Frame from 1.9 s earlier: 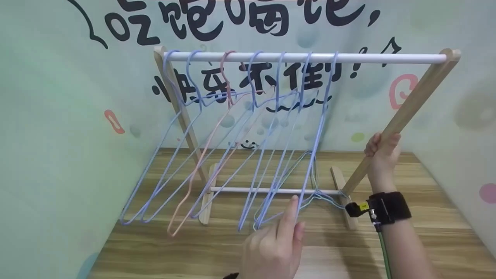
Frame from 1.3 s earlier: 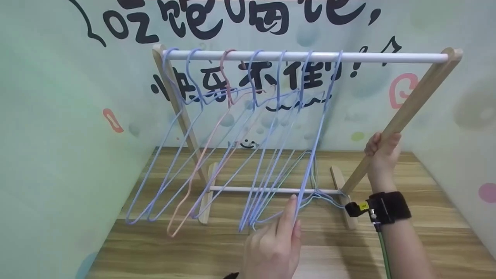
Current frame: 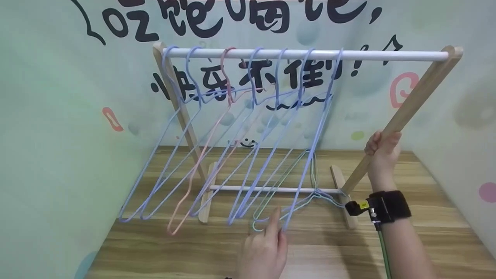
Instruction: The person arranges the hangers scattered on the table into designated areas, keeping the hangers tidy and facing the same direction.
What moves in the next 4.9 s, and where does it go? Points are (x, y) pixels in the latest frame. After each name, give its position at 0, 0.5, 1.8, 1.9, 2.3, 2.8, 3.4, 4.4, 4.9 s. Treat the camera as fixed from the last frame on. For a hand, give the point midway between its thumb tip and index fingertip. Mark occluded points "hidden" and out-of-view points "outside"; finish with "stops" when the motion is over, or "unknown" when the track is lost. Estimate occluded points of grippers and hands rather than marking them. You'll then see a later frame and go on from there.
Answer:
blue wire hanger: (294, 192) (294, 192) (291, 192) (291, 193) (290, 193) (287, 187) (287, 189) (324, 199) (341, 206)
mint green wire hanger: (291, 188) (291, 188) (291, 188) (291, 188) (287, 190) (285, 193) (297, 202) stops
left hand: (280, 215) (271, 219) (266, 223) (266, 225) (271, 228) (269, 226) (272, 225) (293, 258) (308, 278)

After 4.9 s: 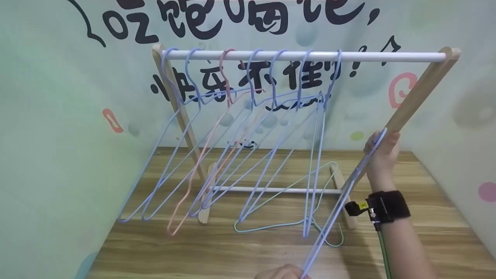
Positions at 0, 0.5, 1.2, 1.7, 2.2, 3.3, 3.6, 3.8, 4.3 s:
blue wire hanger: (339, 205) (350, 186) (347, 142) (345, 130) (343, 136) (341, 137) stops
left hand: (308, 278) (304, 273) (304, 241) (312, 213) (316, 212) (314, 213) (314, 211) (313, 210) (310, 211)

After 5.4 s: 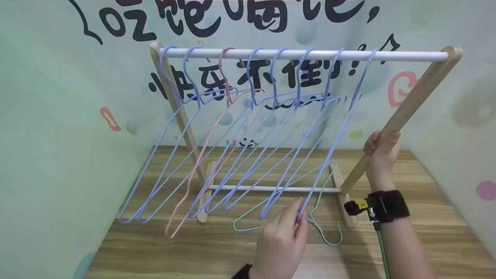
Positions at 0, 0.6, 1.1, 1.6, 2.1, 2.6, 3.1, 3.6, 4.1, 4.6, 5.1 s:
mint green wire hanger: (295, 198) (295, 198) (295, 198) (298, 201) (300, 203) (304, 208) (308, 208) (309, 207) (305, 204) (301, 209) (309, 212)
left hand: (303, 202) (295, 211) (275, 220) (265, 215) (260, 221) (260, 225) (264, 229) (266, 229) (262, 226) (255, 228) (252, 229)

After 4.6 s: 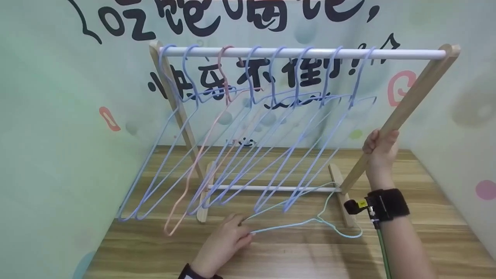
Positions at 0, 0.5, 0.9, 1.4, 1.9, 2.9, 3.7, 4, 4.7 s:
mint green wire hanger: (300, 209) (309, 213) (312, 211) (314, 209) (336, 190) (359, 133) (366, 128) stops
left hand: (255, 227) (252, 228) (257, 235) (268, 251) (296, 241) (324, 195) (334, 185) (336, 187) (335, 182)

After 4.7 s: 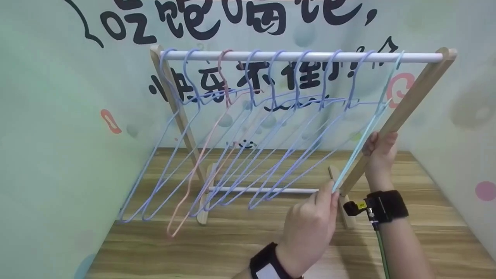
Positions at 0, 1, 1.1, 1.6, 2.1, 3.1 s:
mint green wire hanger: (367, 132) (364, 134) (364, 135) (361, 139) stops
left hand: (334, 183) (328, 190) (326, 191) (316, 203) (260, 199) unknown

